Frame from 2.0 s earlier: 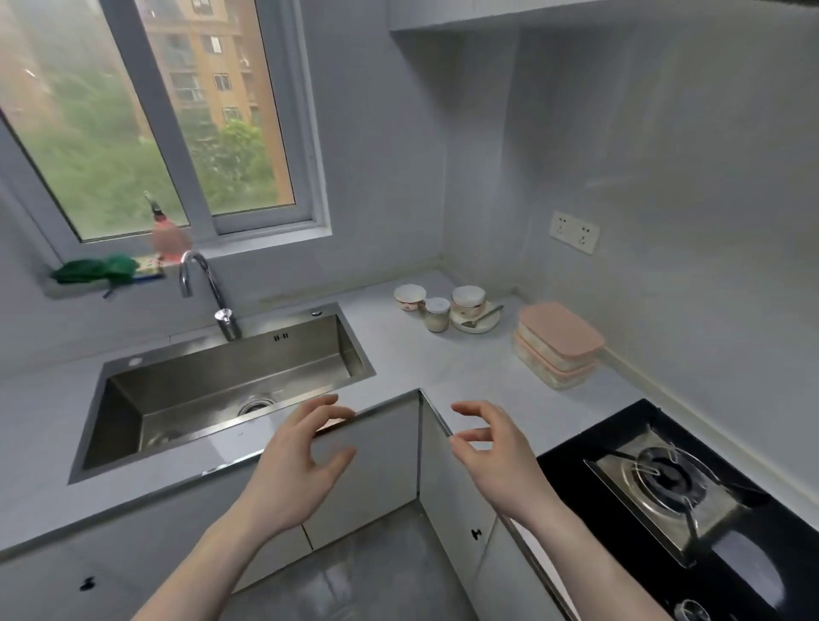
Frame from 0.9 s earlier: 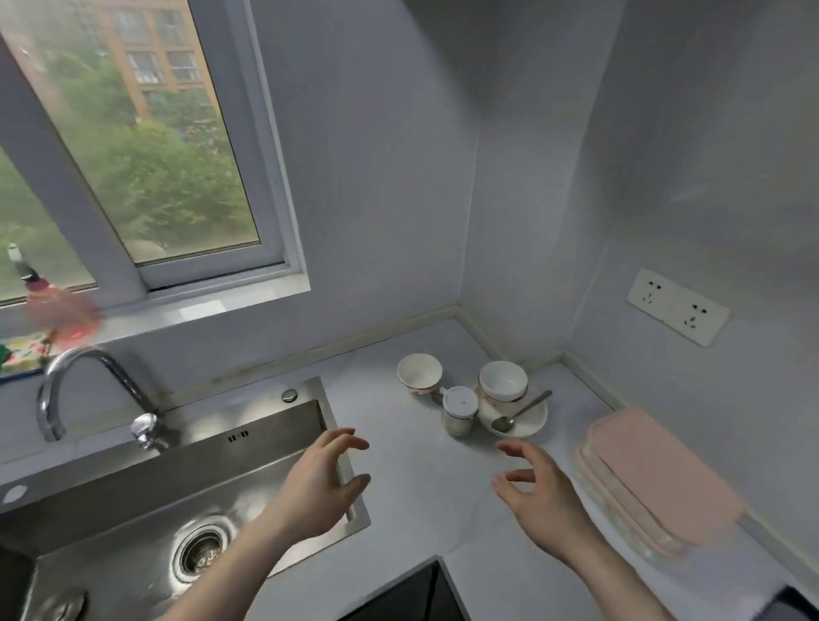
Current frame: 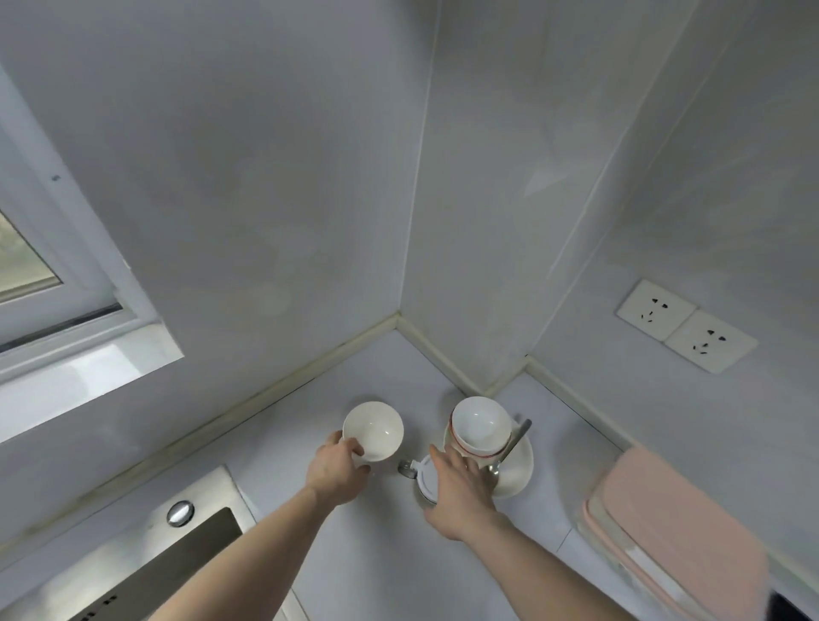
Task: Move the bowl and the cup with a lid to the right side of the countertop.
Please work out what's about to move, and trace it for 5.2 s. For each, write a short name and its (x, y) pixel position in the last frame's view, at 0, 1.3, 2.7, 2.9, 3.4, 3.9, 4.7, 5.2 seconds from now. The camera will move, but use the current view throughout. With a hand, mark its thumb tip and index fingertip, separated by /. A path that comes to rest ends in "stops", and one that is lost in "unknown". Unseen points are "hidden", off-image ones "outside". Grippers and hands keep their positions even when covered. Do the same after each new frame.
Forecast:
small white bowl with red pattern: (372, 431) outside hidden hidden outside outside outside outside
glass cup with white lid: (429, 480) outside hidden hidden hidden hidden hidden outside
left hand: (368, 468)/(362, 457) outside unknown
right hand: (431, 504)/(435, 442) outside unknown

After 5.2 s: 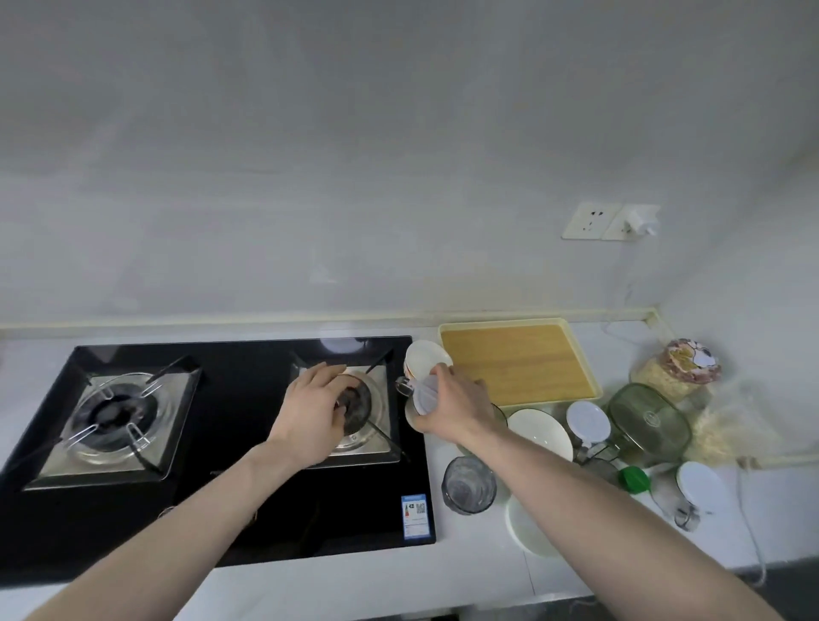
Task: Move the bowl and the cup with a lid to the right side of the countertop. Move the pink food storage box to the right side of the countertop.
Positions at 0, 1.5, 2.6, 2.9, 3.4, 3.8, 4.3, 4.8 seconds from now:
glass cup with white lid: (422, 398) (435, 411) hidden hidden hidden hidden hidden hidden
left hand: (336, 411)/(357, 382) (344, 487)/(352, 446) outside unknown
right hand: (411, 413)/(434, 378) (424, 435)/(446, 401) outside outside outside outside outside outside

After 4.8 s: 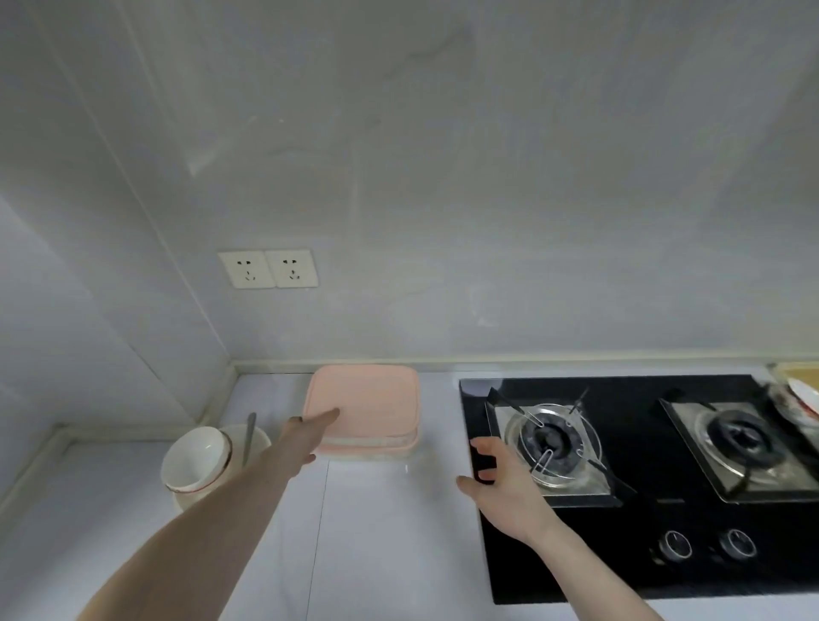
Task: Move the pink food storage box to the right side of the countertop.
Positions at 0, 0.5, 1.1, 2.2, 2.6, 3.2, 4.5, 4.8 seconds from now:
stacked pink food storage boxes: (363, 410) (366, 411) (368, 408) (382, 547) (433, 581) outside outside outside
left hand: (341, 410)/(318, 424) (337, 411)/(321, 416) (335, 406)/(319, 413) (343, 559)/(342, 540) (394, 582)/(388, 564) outside outside outside
right hand: (459, 478)/(471, 442) (426, 453)/(441, 432) (393, 399)/(405, 407) (404, 554)/(414, 547) (469, 584)/(473, 565) outside outside outside

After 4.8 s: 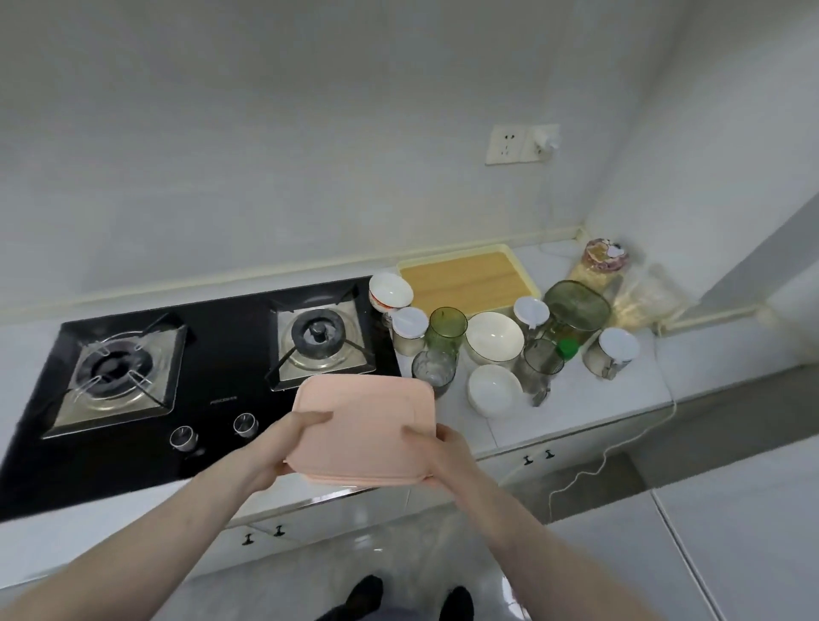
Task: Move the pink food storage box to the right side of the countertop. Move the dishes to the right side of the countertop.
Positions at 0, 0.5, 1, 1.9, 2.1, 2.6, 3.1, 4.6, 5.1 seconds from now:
stacked pink food storage boxes: (363, 429) (348, 404) (352, 387) (355, 379) stops
left hand: (332, 416)/(328, 426) (322, 396)/(317, 409) (326, 377)/(317, 395) (318, 418)/(317, 419) (326, 446)/(323, 438) outside/(120, 606) outside outside outside
right hand: (405, 434)/(409, 431) (385, 388)/(391, 388) (385, 371)/(394, 379) (406, 400)/(414, 397) (397, 420)/(399, 425) (218, 501)/(213, 490) outside outside outside

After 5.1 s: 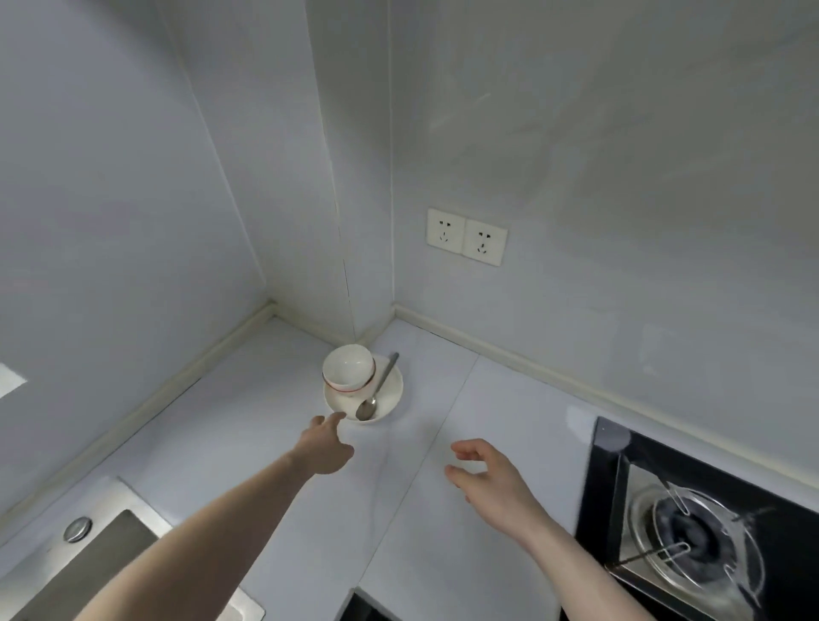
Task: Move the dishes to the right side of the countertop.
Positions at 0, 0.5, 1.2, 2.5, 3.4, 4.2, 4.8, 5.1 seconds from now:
white plate with bowl and spoon: (361, 383) (363, 390) (371, 478) (433, 531) outside outside outside outside
left hand: (349, 450)/(340, 416) (332, 447)/(346, 426) (323, 539)/(339, 516) (376, 528)/(390, 515) outside outside outside outside
right hand: (449, 464)/(451, 445) (439, 486)/(444, 468) (407, 543)/(422, 527) (471, 595)/(470, 552) outside outside outside outside

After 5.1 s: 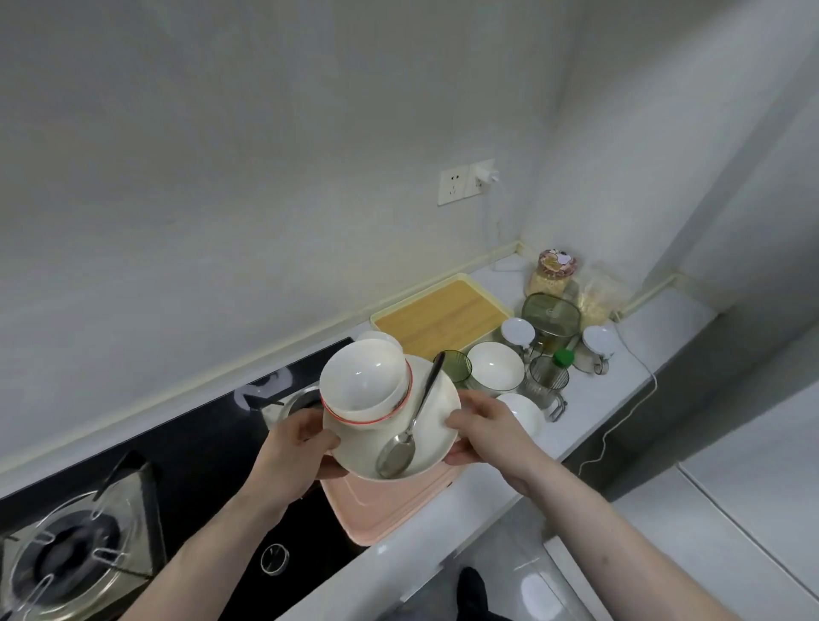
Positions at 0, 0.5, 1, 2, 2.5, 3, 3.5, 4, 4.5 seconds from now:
white plate with bowl and spoon: (389, 411) (443, 396) (454, 412) (425, 411) (395, 428) (396, 432) (392, 428) stops
green glass mug: (454, 368) (454, 368) (454, 368) (454, 368) (449, 373) (451, 346) (436, 330) stops
left hand: (330, 441)/(343, 426) (390, 431)/(398, 414) (401, 440)/(411, 416) (386, 451)/(398, 431) (367, 481)/(371, 454) (370, 480)/(368, 454) (364, 466)/(362, 452) (359, 467)/(356, 457) (365, 470)/(357, 464)
right hand: (447, 419)/(438, 405) (500, 389)/(486, 385) (513, 419)/(493, 409) (492, 361)/(485, 351) (456, 388)/(444, 346) (459, 358)/(450, 324) (437, 344)/(428, 309) (450, 318)/(447, 294) (534, 381)/(532, 347)

